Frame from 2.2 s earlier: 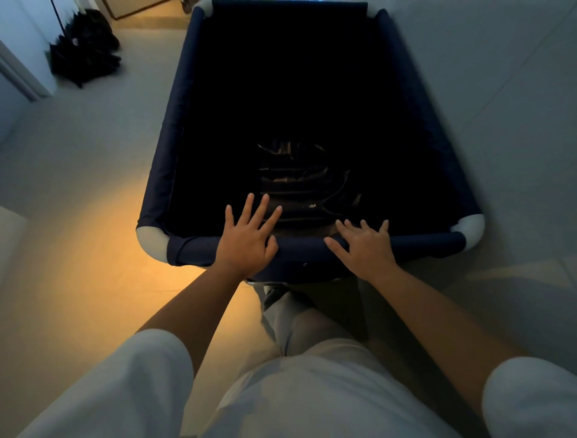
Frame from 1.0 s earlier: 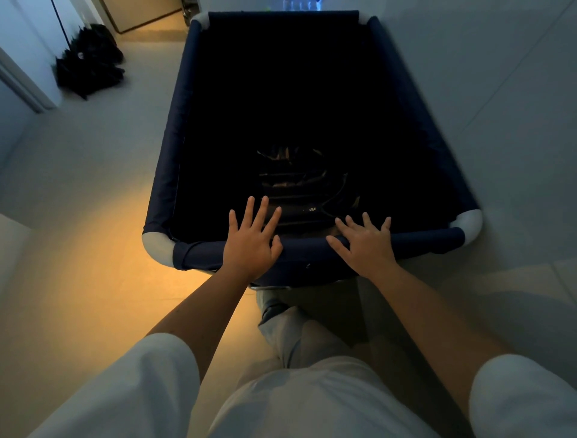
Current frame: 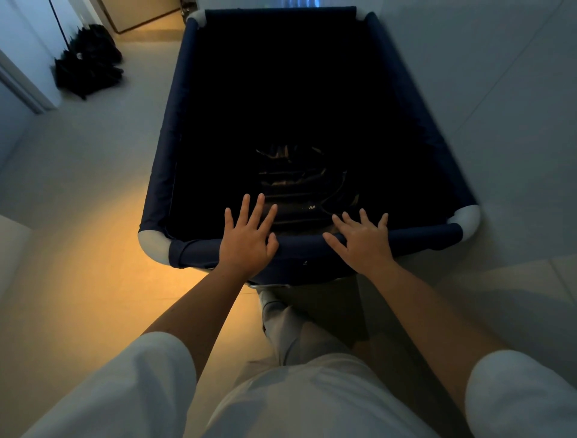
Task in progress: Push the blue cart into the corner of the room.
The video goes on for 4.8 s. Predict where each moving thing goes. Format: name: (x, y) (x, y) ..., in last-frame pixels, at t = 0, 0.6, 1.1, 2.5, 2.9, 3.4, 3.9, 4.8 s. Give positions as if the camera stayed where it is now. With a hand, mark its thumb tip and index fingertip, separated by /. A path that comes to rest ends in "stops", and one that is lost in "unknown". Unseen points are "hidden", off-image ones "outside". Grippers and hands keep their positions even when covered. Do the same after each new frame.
left hand: (273, 230)/(272, 201) (307, 232)/(302, 200) (354, 230)/(349, 201) (358, 230)/(356, 201) (358, 230)/(355, 201) (353, 230)/(345, 201) (329, 218)/(313, 192) (182, 209)/(176, 175)
right hand: (326, 234)/(336, 213) (336, 234)/(346, 203) (381, 232)/(390, 203) (382, 234)/(388, 207) (382, 235)/(389, 209) (374, 231)/(383, 205) (341, 220)/(345, 191) (190, 209)/(208, 179)

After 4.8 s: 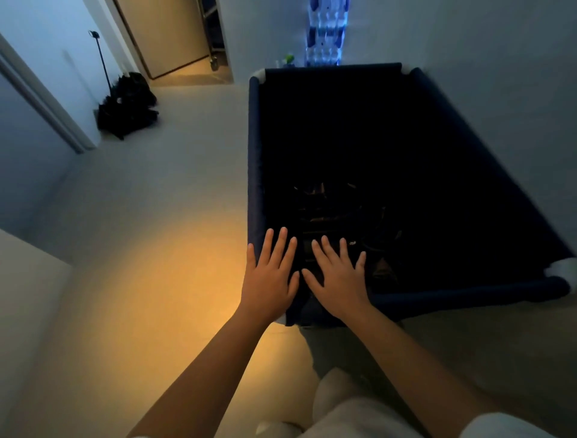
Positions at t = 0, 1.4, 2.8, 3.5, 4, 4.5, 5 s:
blue fabric cart: (374, 185) (374, 185) (374, 185) (374, 185) (352, 174) (356, 177) (367, 196)
left hand: (297, 269)/(290, 235) (215, 116)/(225, 99) (302, 53)/(317, 48) (326, 72)/(338, 74) (333, 69)/(339, 82) (335, 84)/(342, 90) (342, 103)/(351, 110)
right hand: (304, 268)/(315, 237) (219, 119)/(238, 108) (298, 59)/(310, 63) (319, 71)/(321, 79) (316, 73)/(310, 86) (318, 80)/(313, 91) (325, 98)/(323, 112)

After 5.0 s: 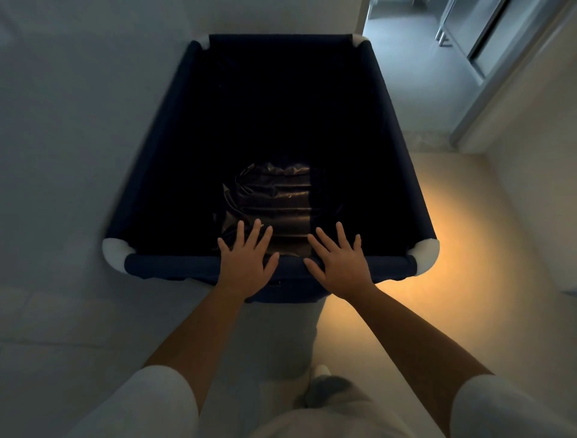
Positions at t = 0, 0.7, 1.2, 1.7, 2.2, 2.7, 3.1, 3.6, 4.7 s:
blue fabric cart: (276, 155) (276, 123) (276, 103) (278, 98) stops
left hand: (275, 253)/(268, 225) (277, 188)/(273, 168) (278, 158)/(274, 140) (278, 150)/(273, 133) (277, 147)/(274, 132) (270, 151)/(262, 130) (241, 163)/(236, 141) (242, 159)/(238, 134) (242, 165)/(237, 136)
right hand: (305, 259)/(311, 234) (300, 192)/(307, 173) (299, 160)/(306, 146) (297, 153)/(306, 139) (298, 153)/(306, 136) (285, 154)/(297, 135) (262, 154)/(278, 135) (264, 156)/(280, 136) (264, 158)/(279, 139)

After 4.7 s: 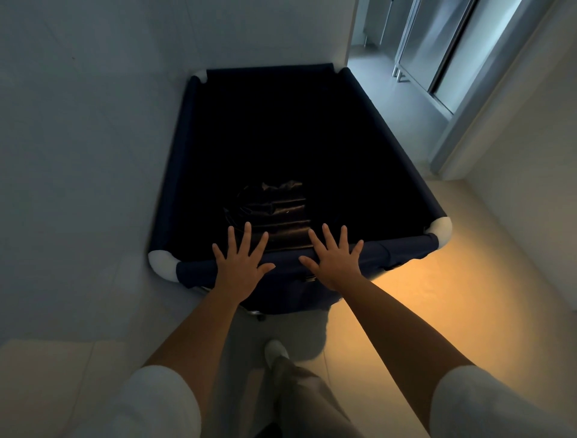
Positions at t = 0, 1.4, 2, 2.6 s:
left hand: (273, 265)/(263, 231) (350, 249)/(334, 219) stops
right hand: (301, 255)/(312, 227) (365, 247)/(364, 219) (365, 247)/(368, 218) (366, 247)/(370, 218)

